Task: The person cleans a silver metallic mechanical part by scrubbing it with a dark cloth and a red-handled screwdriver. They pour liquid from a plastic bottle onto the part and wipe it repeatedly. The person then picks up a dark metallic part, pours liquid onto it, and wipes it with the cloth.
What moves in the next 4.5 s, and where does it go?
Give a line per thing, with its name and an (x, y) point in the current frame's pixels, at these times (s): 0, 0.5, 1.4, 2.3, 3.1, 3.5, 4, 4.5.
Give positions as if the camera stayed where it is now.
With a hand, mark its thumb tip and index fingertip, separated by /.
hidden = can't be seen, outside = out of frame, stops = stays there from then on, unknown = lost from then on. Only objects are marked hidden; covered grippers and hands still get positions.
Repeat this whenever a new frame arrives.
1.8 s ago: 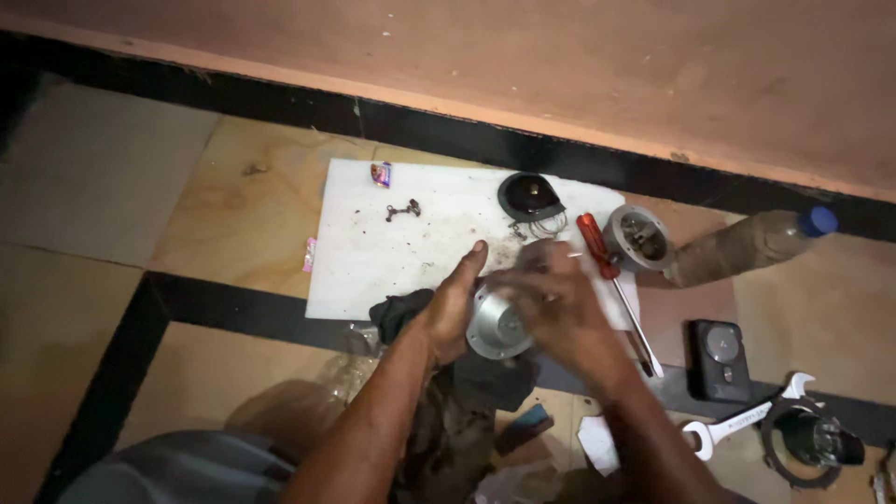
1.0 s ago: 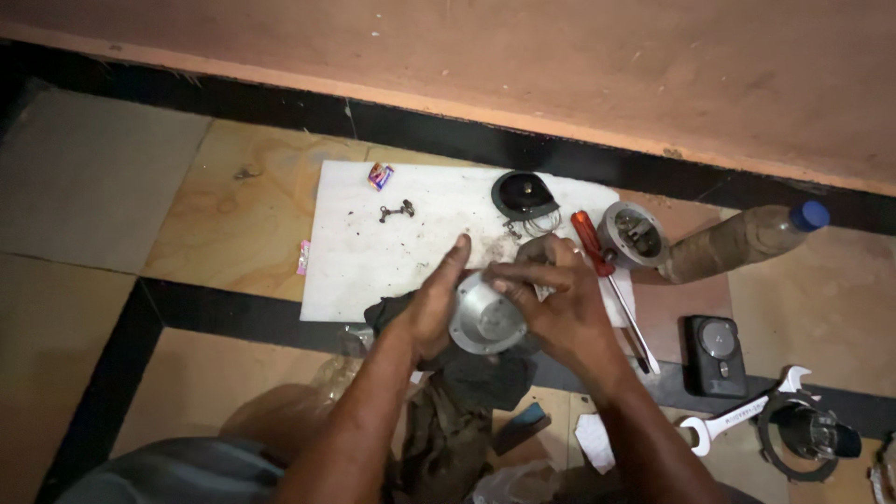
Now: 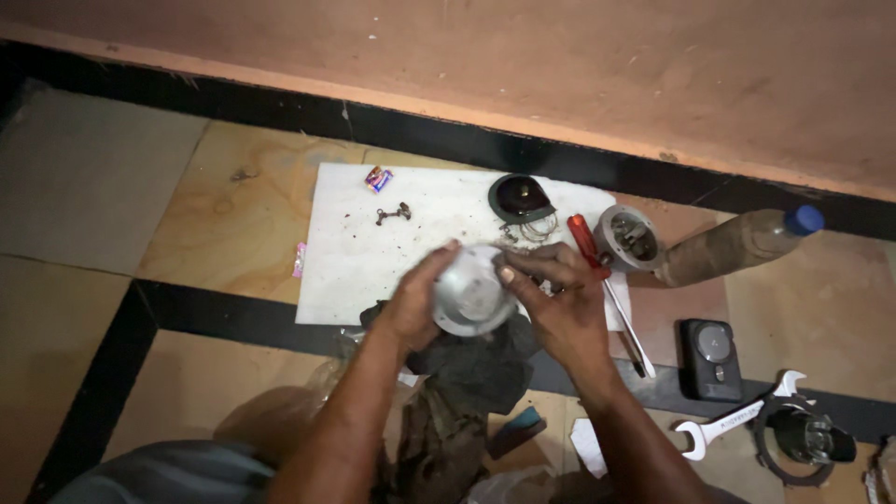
silver round flanged metal cover: (473, 290) (470, 293) (455, 263) (442, 262) (440, 264) (451, 264) (446, 257) (451, 317)
red-handled screwdriver: (606, 283) (606, 283) (606, 283) (606, 283) (606, 283) (606, 283) (603, 282) (586, 296)
folded brown sandpaper strip: (526, 266) (528, 270) (517, 281) (477, 307) (482, 311) (522, 284) (495, 310) (495, 310)
left hand: (450, 240)/(493, 254) (446, 243)/(489, 260) (405, 237)/(461, 209) (388, 245)/(438, 212) (391, 245)/(437, 213) (398, 239)/(452, 209) (410, 226)/(440, 221) (460, 308)/(443, 267)
right hand: (504, 278)/(506, 259) (503, 282)/(506, 265) (503, 281)/(510, 260) (460, 307)/(458, 286) (469, 297)/(468, 277) (486, 285)/(488, 275) (541, 312)/(556, 306) (599, 349)/(608, 346)

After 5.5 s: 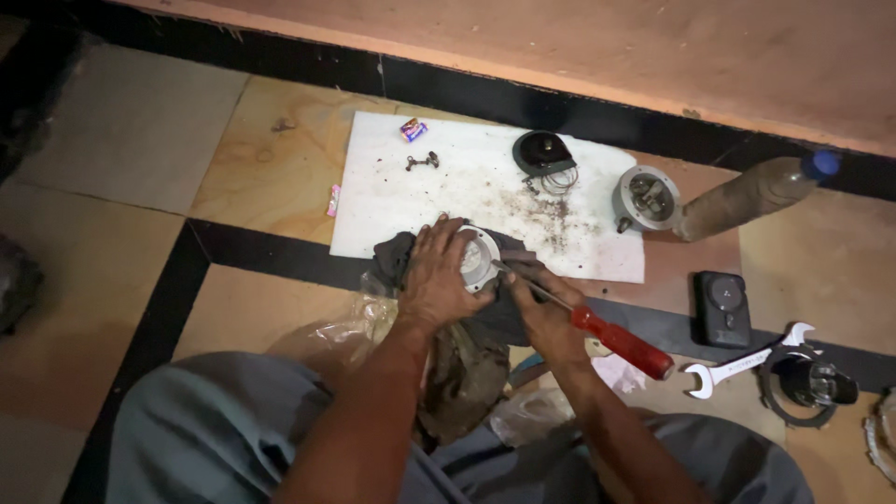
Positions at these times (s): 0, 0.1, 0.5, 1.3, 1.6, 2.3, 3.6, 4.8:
silver round flanged metal cover: (475, 259) (473, 259) (473, 258) (474, 262) (473, 264) (473, 263) (470, 263) (507, 204)
red-handled screwdriver: (574, 312) (569, 316) (568, 315) (577, 273) (579, 261) (571, 231) (643, 265) (622, 288)
dark grey cloth: (493, 311) (493, 311) (493, 311) (493, 311) (493, 311) (493, 311) (493, 311) (493, 274)
left hand: (487, 288)/(470, 232) (489, 288)/(470, 229) (490, 294)/(466, 232) (488, 295)/(470, 234) (489, 295)/(466, 222) (487, 299)/(469, 214) (477, 301)/(472, 216) (477, 188)/(516, 197)
right hand: (511, 282)/(515, 274) (507, 278)/(510, 272) (506, 284)/(512, 284) (515, 260)/(513, 259) (512, 255)/(510, 251) (506, 245)/(506, 246) (618, 331)/(613, 323) (505, 250)/(505, 232)

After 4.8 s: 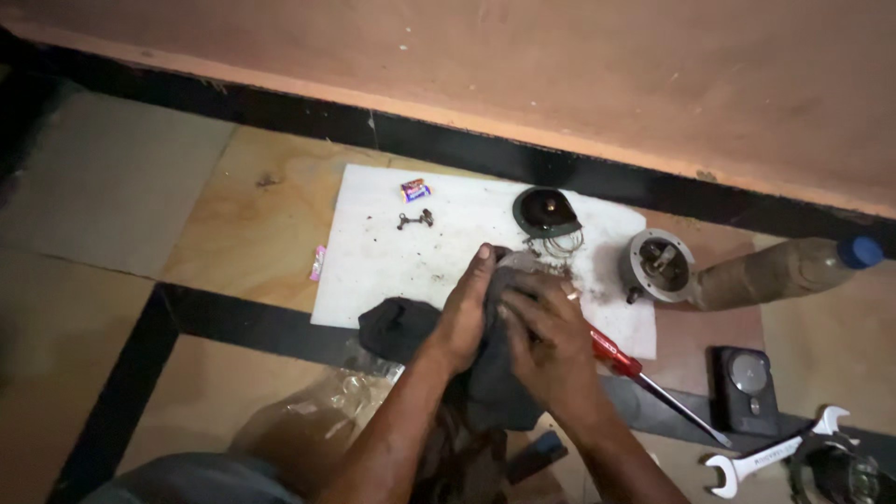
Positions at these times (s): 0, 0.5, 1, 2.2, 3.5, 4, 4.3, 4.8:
silver round flanged metal cover: (512, 269) (511, 275) (513, 287) (469, 265) (460, 259) (506, 275) (475, 267) (462, 260)
dark grey cloth: (497, 357) (491, 363) (501, 365) (501, 356) (489, 360) (488, 365) (478, 363) (496, 308)
left hand: (479, 252)/(522, 260) (488, 263)/(519, 265) (482, 258)/(521, 257) (419, 237)/(466, 215) (407, 233)/(455, 211) (483, 245)/(504, 230) (428, 227)/(491, 217) (414, 207)/(473, 208)
right hand: (510, 321)/(510, 302) (494, 320)/(492, 311) (527, 278)/(528, 271) (521, 294)/(521, 288) (502, 300)/(503, 297) (520, 277)/(528, 263) (492, 317)/(484, 302) (446, 355)/(442, 343)

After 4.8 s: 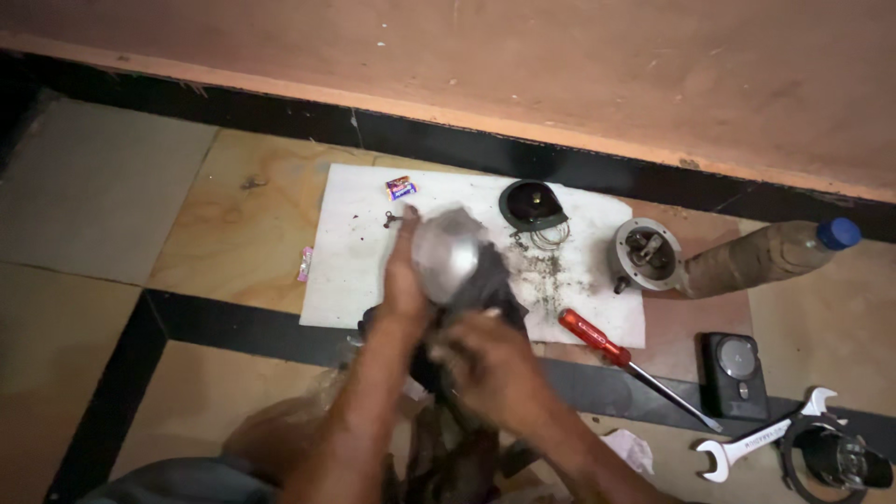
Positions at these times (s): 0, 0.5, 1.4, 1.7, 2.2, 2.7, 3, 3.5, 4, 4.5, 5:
silver round flanged metal cover: (449, 258) (449, 252) (466, 264) (468, 265) (459, 259) (454, 260) (451, 256) (453, 249) (455, 257) (461, 255) (464, 253)
dark grey cloth: (479, 301) (454, 367) stops
folded brown sandpaper strip: hidden (505, 299) (503, 273) (496, 280) (474, 291) (463, 307) (466, 306) (496, 281) (467, 304) (487, 284) (464, 298)
left hand: (399, 207)/(459, 206) (369, 210)/(456, 187) (416, 227)/(480, 213) (418, 229)/(481, 216) (411, 228)/(474, 211) (403, 224)/(468, 208) (399, 224)/(465, 206) (391, 212)/(465, 196) (397, 223)/(464, 203) (405, 224)/(471, 208) (426, 235)/(470, 207)
right hand: (436, 352)/(432, 340) (500, 303)/(515, 296) (503, 296)/(483, 266) (495, 303)/(477, 278) (475, 311)/(459, 287) (468, 321)/(461, 288) (472, 318)/(462, 290) (493, 300)/(484, 267) (465, 311)/(457, 267) (480, 306)/(467, 268) (470, 321)/(460, 296)

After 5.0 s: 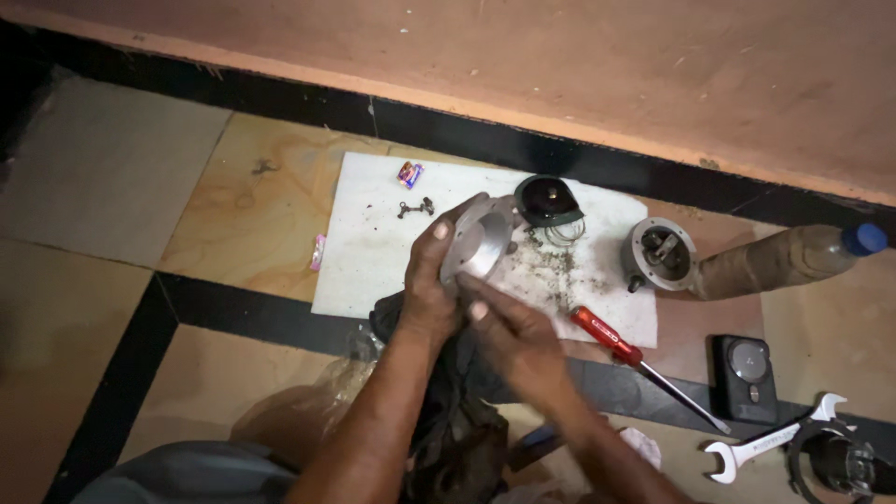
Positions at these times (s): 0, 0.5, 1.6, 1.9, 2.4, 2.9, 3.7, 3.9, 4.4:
silver round flanged metal cover: (477, 245) (485, 259) (490, 257) (505, 274) (501, 274) (514, 244) (483, 262) (473, 259) (474, 255)
folded brown sandpaper strip: (473, 291) (510, 280) (544, 238) (555, 257) (550, 259) (571, 224) (519, 273) (476, 304) (483, 297)
left hand: (441, 225)/(484, 198) (454, 245)/(488, 199) (391, 247)/(379, 224) (379, 230)/(360, 214) (388, 225)/(368, 214) (395, 200)/(434, 181) (445, 234)/(501, 200) (433, 236)/(486, 200) (430, 226)/(479, 195)
right hand: (479, 315)/(468, 288) (500, 298)/(489, 264) (527, 252)/(551, 222) (538, 264)/(560, 241) (532, 261)/(553, 239) (544, 237)/(548, 228) (514, 299)/(506, 267) (476, 307)/(467, 272) (472, 304)/(467, 269)

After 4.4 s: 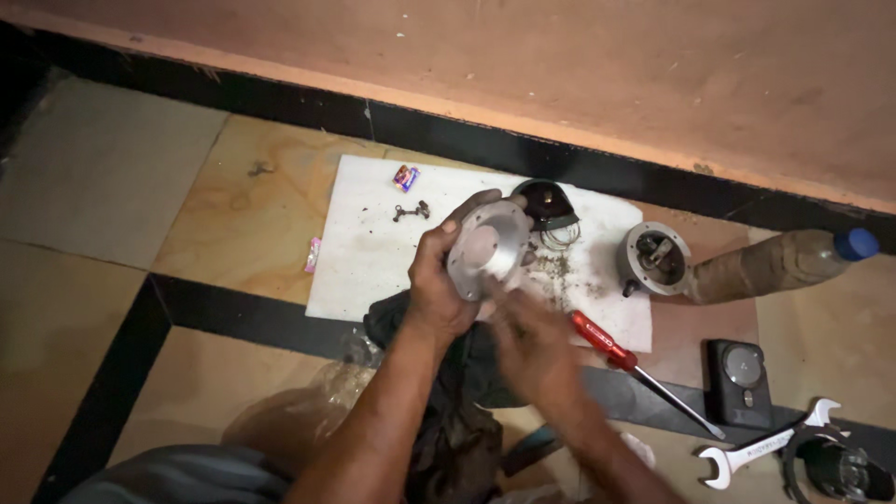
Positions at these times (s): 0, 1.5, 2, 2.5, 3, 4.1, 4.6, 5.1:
silver round flanged metal cover: (489, 251) (496, 247) (510, 245) (498, 252) (502, 253) (493, 249) (475, 239) (473, 234)
folded brown sandpaper strip: (497, 293) (493, 287) (543, 267) (539, 272) (501, 278) (507, 287) (511, 277) (487, 282)
left hand: (446, 221)/(494, 192) (453, 226)/(504, 192) (459, 249)/(501, 174) (462, 218)/(515, 194) (472, 241)/(521, 206) (443, 231)/(495, 189) (425, 223)/(473, 177) (413, 218)/(461, 174)
right hand: (486, 299)/(482, 264) (489, 294)/(483, 259) (521, 279)/(518, 248) (516, 286)/(521, 253) (497, 286)/(491, 274) (493, 292)/(489, 271) (490, 293)/(486, 260) (495, 296)/(486, 260)

